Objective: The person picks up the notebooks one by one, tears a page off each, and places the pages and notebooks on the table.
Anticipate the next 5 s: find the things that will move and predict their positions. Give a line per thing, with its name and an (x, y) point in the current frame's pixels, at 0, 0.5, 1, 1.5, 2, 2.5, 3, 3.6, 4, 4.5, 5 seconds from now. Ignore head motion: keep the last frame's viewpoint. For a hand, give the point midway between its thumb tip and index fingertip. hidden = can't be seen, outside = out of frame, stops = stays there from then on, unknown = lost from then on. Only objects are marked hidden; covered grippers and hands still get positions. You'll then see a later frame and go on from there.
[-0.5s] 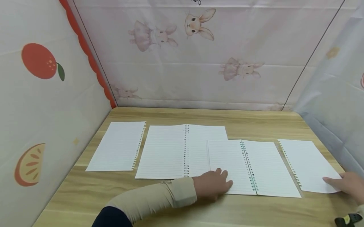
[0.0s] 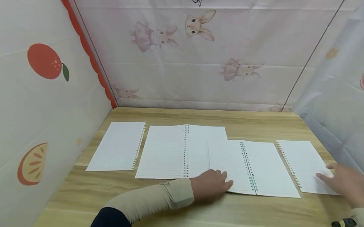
blue notebook with green rings: (249, 167) (248, 167) (250, 168) (264, 161) (266, 168) stops
left hand: (222, 185) (224, 189) (230, 165) (245, 188) (250, 200) (249, 201) (207, 186) (149, 170) (148, 171) (139, 151) (150, 144)

